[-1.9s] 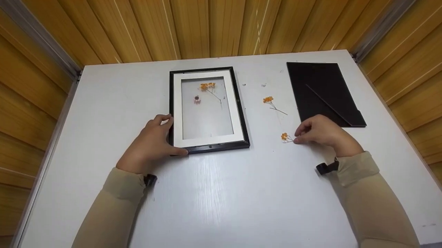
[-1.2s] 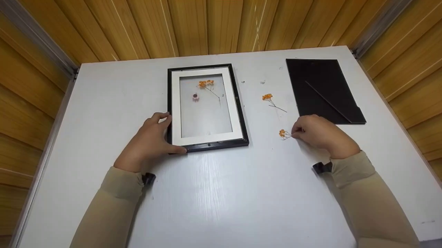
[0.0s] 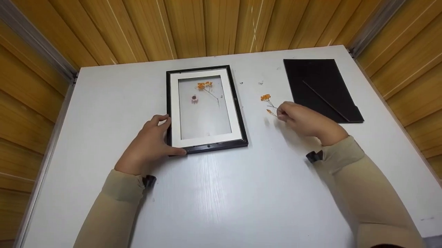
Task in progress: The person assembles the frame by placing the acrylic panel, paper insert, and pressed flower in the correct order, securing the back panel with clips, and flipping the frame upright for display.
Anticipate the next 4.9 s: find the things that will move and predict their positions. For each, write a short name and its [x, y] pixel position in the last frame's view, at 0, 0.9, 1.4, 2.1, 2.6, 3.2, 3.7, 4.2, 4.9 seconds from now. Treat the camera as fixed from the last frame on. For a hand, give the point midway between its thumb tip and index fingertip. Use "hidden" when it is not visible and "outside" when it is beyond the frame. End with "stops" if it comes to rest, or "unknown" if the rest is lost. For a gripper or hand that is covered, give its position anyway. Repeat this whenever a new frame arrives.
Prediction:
small orange pressed flower sprig: [271, 113] [200, 106] [191, 107] [192, 113] stops
right hand: [283, 121] [214, 112] [205, 115] [201, 114] [210, 110] [267, 87] [287, 108] [289, 112] [287, 114]

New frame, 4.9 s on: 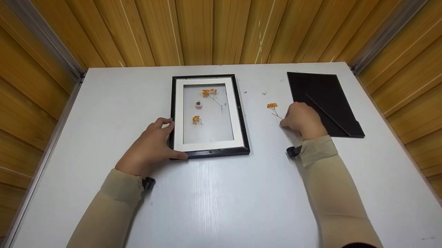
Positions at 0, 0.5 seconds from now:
medium orange pressed flower sprig: [275, 110] [265, 98]
right hand: [289, 125] [282, 118]

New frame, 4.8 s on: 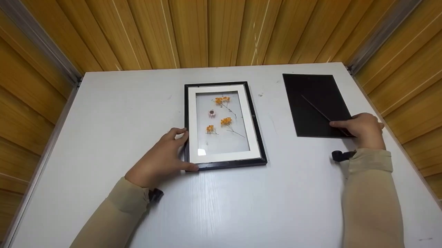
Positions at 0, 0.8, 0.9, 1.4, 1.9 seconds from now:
black back panel with stand: [318, 104] [304, 100] [304, 100] [305, 97] [306, 85]
right hand: [347, 125] [339, 107] [339, 107] [341, 104] [339, 97]

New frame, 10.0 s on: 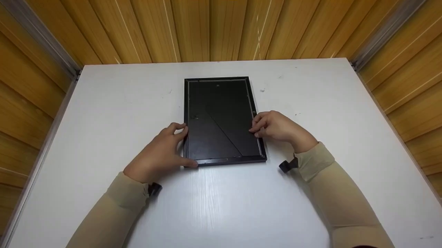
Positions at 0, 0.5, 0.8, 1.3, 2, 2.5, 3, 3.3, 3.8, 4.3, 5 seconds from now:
right hand: [257, 136] [250, 133] [244, 148] stops

